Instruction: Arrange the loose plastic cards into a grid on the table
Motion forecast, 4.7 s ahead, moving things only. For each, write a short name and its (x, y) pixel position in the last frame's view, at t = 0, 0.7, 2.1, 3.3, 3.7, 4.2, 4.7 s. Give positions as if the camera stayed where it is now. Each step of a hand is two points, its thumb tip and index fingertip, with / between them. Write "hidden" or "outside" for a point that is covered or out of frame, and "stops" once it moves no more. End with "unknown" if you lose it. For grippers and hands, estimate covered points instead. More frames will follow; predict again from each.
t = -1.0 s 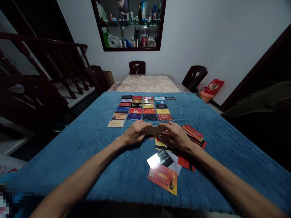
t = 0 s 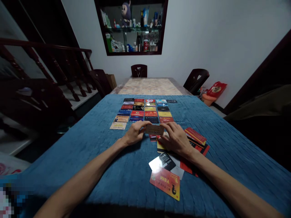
beige printed card: (155, 130) (147, 130) (117, 126) stops
red and yellow YSM card: (165, 183) (165, 183) (165, 183) (165, 183) (165, 183) (161, 169) (160, 166)
left hand: (144, 129)/(151, 125) (140, 134)/(146, 123) (112, 129)/(118, 124) (119, 126)/(120, 125) (148, 150)/(148, 146) (158, 165)/(154, 151) (155, 170)/(154, 156)
right hand: (160, 135)/(159, 126) (156, 136)/(153, 126) (123, 130)/(125, 126) (133, 129)/(131, 126) (153, 134)/(151, 136) (157, 137)/(155, 137) (157, 143)/(154, 143)

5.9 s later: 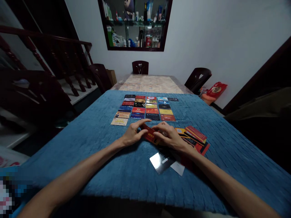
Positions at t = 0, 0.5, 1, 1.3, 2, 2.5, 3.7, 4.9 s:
red and yellow YSM card: (150, 134) (152, 133) (154, 128) (154, 128) (148, 129) (148, 129) (150, 128) (174, 108)
left hand: (146, 131)/(151, 121) (146, 128)/(148, 116) (151, 135)/(152, 133) (148, 134)/(147, 135) (141, 128)/(146, 127) (140, 127)/(145, 126) (142, 133)/(147, 122) (167, 112)/(169, 107)
right hand: (154, 133)/(150, 131) (156, 134)/(148, 125) (156, 129)/(160, 125) (159, 128)/(160, 123) (157, 132)/(152, 123) (156, 131)/(150, 122) (158, 132)/(154, 122) (179, 112)/(176, 106)

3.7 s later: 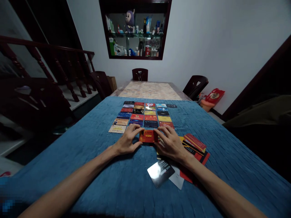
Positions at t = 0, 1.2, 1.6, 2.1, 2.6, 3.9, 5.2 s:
red and yellow YSM card: (148, 136) (172, 116) (174, 110) stops
dark red card with text: (196, 142) (196, 142) (196, 142) (196, 142) (196, 142) (196, 142) (190, 133)
left hand: (140, 142)/(145, 130) (166, 120)/(168, 115) (169, 113)/(169, 110) (170, 110)/(169, 108) (170, 110)/(170, 109) (187, 137)/(194, 137) (180, 130)/(187, 132)
right hand: (156, 140)/(152, 130) (177, 120)/(175, 114) (177, 113)/(176, 110) (178, 111)/(176, 108) (178, 111)/(175, 109) (190, 123)/(187, 122) (198, 138)/(192, 136)

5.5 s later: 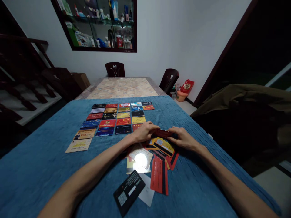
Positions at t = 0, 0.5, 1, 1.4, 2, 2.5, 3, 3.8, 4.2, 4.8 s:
dark red card with text: (163, 133) (161, 129) (159, 127) (157, 129) (134, 131) (103, 124) (90, 117) stops
left hand: (153, 132)/(160, 130) (151, 128)/(157, 125) (150, 126)/(156, 123) (147, 130)/(154, 122) (126, 136)/(131, 124) (98, 129)/(103, 119) (86, 122)/(90, 115) (89, 122)/(92, 119) (90, 122)/(92, 120) (88, 120)/(91, 117)
right hand: (169, 137)/(167, 138) (166, 134)/(163, 125) (164, 132)/(163, 123) (163, 134)/(161, 124) (143, 135)/(139, 125) (114, 127)/(110, 119) (101, 119)/(99, 116) (100, 120)/(101, 118) stops

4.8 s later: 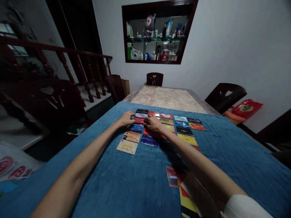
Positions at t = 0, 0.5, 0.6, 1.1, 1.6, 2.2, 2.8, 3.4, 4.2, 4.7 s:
beige printed card: (203, 197) (203, 197) (203, 197) (203, 197) (203, 197) (195, 188) (199, 185) (195, 176) (195, 170) (192, 169)
left hand: (134, 120)/(136, 118) (142, 121)/(144, 123) (145, 123)/(147, 125) (169, 139)/(173, 141) (190, 193)/(200, 196) (187, 190)/(184, 188) (191, 190)/(185, 190) (183, 170)/(193, 172) (181, 163)/(189, 161) (178, 165)/(187, 159)
right hand: (144, 123)/(145, 122) (152, 127)/(151, 126) (157, 128)/(154, 128) (187, 147)/(184, 149) (208, 182)/(205, 183) (203, 214)/(199, 197) (205, 198)/(199, 191) (206, 182)/(197, 171) (208, 181)/(202, 166) (201, 179)/(198, 164)

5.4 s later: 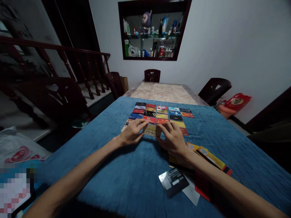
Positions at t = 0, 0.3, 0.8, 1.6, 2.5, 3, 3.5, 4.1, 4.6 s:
beige printed card: (151, 130) (138, 127) (128, 128) (127, 130) (129, 131) stops
glossy black card: (173, 182) (173, 182) (173, 182) (173, 182) (173, 182) (173, 182) (173, 182) (174, 181) (156, 158)
left hand: (143, 133)/(150, 123) (132, 129)/(137, 120) (123, 130)/(129, 124) (122, 133)/(126, 130) (123, 131)/(125, 130) (128, 127)/(130, 128) (159, 161)/(158, 157) (170, 194)/(169, 176) (148, 165)/(150, 158)
right hand: (158, 135)/(156, 126) (145, 132)/(144, 123) (134, 134)/(135, 128) (133, 135)/(135, 131) (135, 135)/(135, 132) (156, 131)/(153, 131) (171, 152)/(169, 154) (171, 159)/(168, 160) (166, 170)/(163, 160)

